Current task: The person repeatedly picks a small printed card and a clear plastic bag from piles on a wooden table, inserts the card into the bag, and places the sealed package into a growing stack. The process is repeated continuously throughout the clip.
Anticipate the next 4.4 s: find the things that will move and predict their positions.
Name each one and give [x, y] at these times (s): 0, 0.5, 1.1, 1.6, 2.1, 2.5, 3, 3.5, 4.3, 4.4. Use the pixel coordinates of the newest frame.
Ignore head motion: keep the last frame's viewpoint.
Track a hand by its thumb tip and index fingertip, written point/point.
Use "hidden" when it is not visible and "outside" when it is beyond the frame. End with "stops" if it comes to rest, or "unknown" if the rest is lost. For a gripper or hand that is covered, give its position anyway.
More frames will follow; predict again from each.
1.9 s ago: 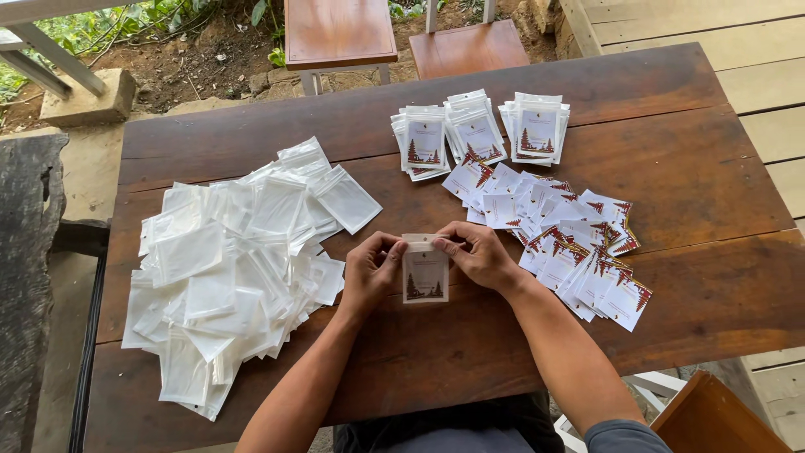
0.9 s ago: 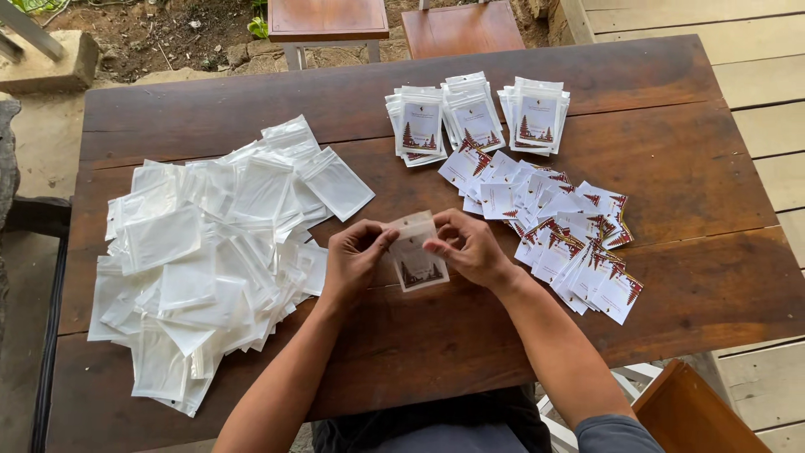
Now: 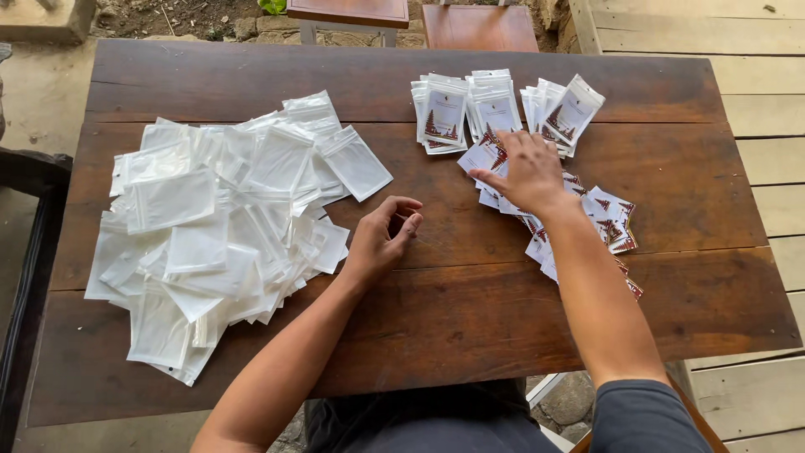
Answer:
clear plastic zip bag: [355, 164] [355, 164] [355, 164] [362, 184] [399, 210] [412, 222] [396, 218] stops
small printed card: [482, 157] [450, 205] [429, 178] [434, 179] [434, 179] [434, 179] [433, 179] [437, 211] [440, 222] [441, 224]
left hand: [418, 216]/[419, 206] [416, 214]/[406, 180] [365, 193]/[362, 181] [344, 194]/[327, 174] [380, 206]/[338, 173] [412, 218]/[404, 168] [421, 227]/[404, 184] [411, 230]/[404, 184] [411, 240]/[411, 186] [413, 243]/[414, 188]
right hand: [480, 163]/[500, 136] [450, 177]/[437, 176] [429, 175]/[433, 153] [373, 217]/[385, 214] [400, 241]/[407, 237] [435, 217]/[432, 218] [430, 210]/[432, 184] [432, 231]/[440, 185] [439, 238]/[441, 201] [440, 240]/[441, 202]

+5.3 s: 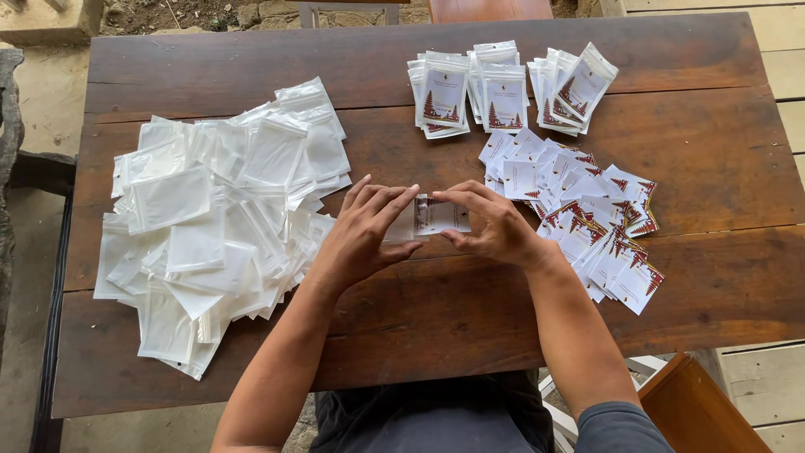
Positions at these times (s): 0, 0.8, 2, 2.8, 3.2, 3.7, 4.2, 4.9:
clear plastic zip bag: [392, 220] [390, 223] [410, 211] [413, 210] [415, 212] [416, 217] [426, 227] [433, 239]
small printed card: [441, 215] [439, 222] [414, 212] [414, 213] [414, 214] [415, 222] [423, 237] [434, 246]
left hand: [418, 245]/[419, 188] [417, 250]/[421, 188] [434, 228]/[406, 173] [434, 225]/[403, 176] [435, 226]/[408, 177] [433, 228]/[414, 181] [414, 207]/[414, 201] [425, 217]/[422, 218]
right hand: [441, 233]/[435, 196] [440, 241]/[432, 200] [441, 203]/[433, 194] [448, 199]/[436, 195] [443, 202]/[432, 196] [431, 221]/[421, 212] [437, 223]/[434, 198] [429, 215]/[432, 215]

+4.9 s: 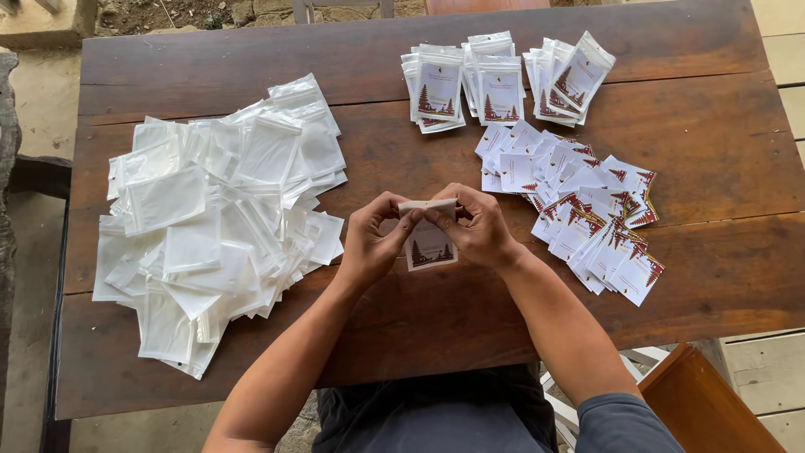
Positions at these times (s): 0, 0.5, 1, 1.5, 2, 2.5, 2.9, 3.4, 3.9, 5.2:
clear plastic zip bag: [429, 234] [428, 226] [427, 233] [424, 229] [442, 238] [433, 225] [417, 230] [429, 227] [432, 225] [589, 72]
small printed card: [430, 242] [429, 235] [428, 241] [424, 235] [441, 244] [432, 232] [418, 236] [427, 233] [433, 231] [590, 79]
left hand: [420, 212]/[417, 214] [408, 206]/[415, 204] [419, 213]/[409, 213] [408, 204]/[411, 204] [420, 215]/[426, 216] [406, 202]/[413, 202] [416, 212]/[414, 211] [413, 207]/[416, 206] [408, 205]/[413, 212] [392, 196]/[391, 194]
right hand: [424, 210]/[427, 211] [442, 203]/[439, 207] [435, 203]/[429, 211] [438, 206]/[432, 207] [425, 215]/[429, 211] [445, 200]/[445, 203] [438, 204]/[442, 212] [432, 214]/[435, 207] [444, 201]/[445, 207] [591, 101]/[623, 69]

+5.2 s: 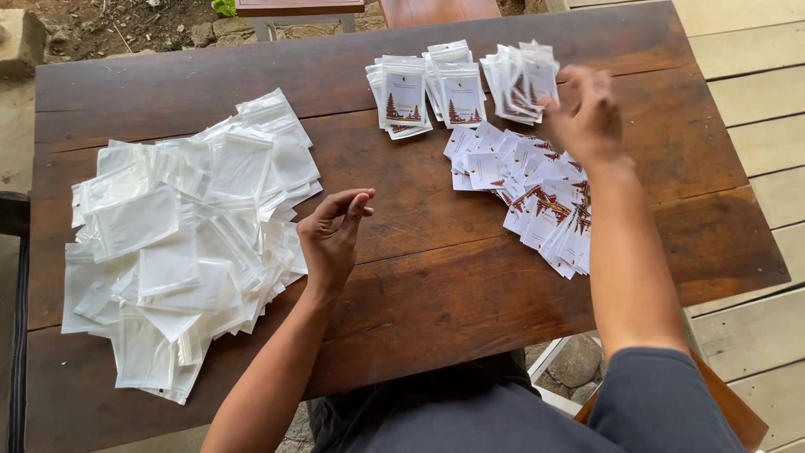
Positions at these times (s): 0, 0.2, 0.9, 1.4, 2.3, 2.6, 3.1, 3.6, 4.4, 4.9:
clear plastic zip bag: [241, 165] [241, 165] [241, 165] [264, 176] [384, 208] [385, 210] [381, 213] [384, 213] [382, 219] [381, 223]
small printed card: [485, 171] [485, 171] [445, 213] [436, 218] [451, 211] [451, 211] [446, 205] [439, 178] [427, 209] [430, 217]
left hand: [367, 200]/[366, 198] [367, 200]/[377, 188] [288, 184]/[285, 162] [251, 193]/[229, 167] [409, 224]/[387, 171] [409, 221]/[388, 174] [406, 218]/[381, 177] [407, 223]/[381, 178] [404, 236]/[389, 181] [398, 242]/[393, 187]
right hand: [545, 101]/[569, 71] [487, 178]/[489, 135] [421, 223]/[425, 175] [398, 230]/[394, 200] [407, 214]/[413, 223] [413, 208]/[410, 214] [429, 212]/[429, 190] [453, 185]/[465, 146] [423, 236]/[414, 183] [426, 236]/[409, 203]

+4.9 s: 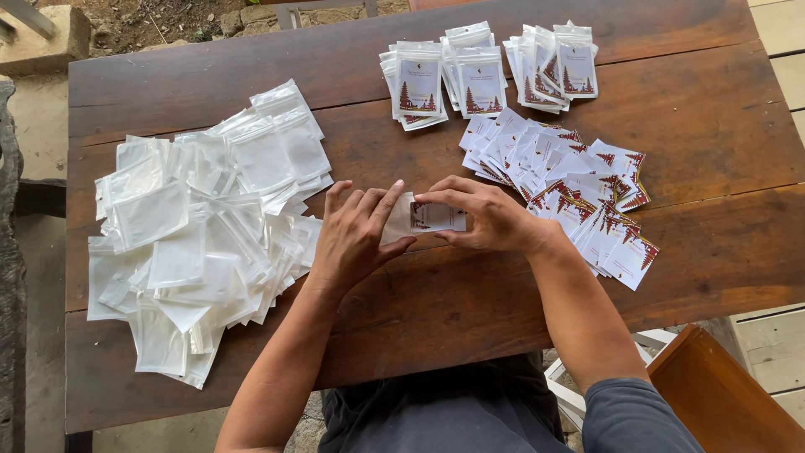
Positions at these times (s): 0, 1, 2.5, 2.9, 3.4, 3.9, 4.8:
clear plastic zip bag: [389, 219] [383, 224] [386, 223] [388, 225] [396, 225] [401, 226] [406, 231]
left hand: [408, 238]/[401, 182] [410, 244]/[402, 186] [407, 244]/[404, 184] [409, 245]/[408, 186] [412, 246]/[415, 188] [413, 246]/[421, 193] [419, 247]/[425, 202]
right hand: [436, 233]/[418, 198] [433, 238]/[423, 192] [431, 237]/[426, 195] [433, 241]/[426, 195] [431, 208]/[427, 195] [434, 211]/[437, 192] [429, 218]/[431, 215]

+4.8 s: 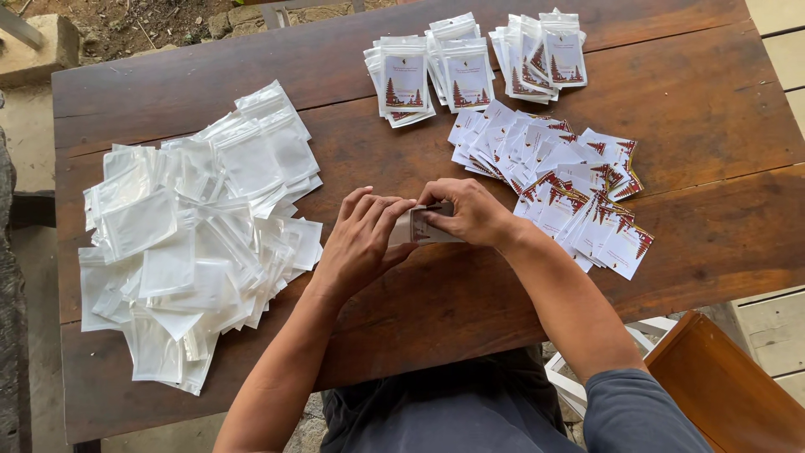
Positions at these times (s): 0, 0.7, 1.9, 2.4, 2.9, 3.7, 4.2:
small printed card: [435, 224] [429, 209] [430, 214] [424, 209] [413, 217] [409, 222] [411, 226]
left hand: [410, 245]/[413, 199] [408, 237]/[401, 186] [419, 231]/[416, 191] [419, 231]/[410, 187] [421, 229]/[411, 187] [421, 233]/[414, 190] [423, 234]/[419, 193]
right hand: [419, 215]/[421, 212] [422, 208]/[417, 195] [420, 208]/[417, 208] [419, 210]/[416, 184] [418, 214]/[422, 209] [419, 212]/[424, 216] [416, 213]/[428, 215]

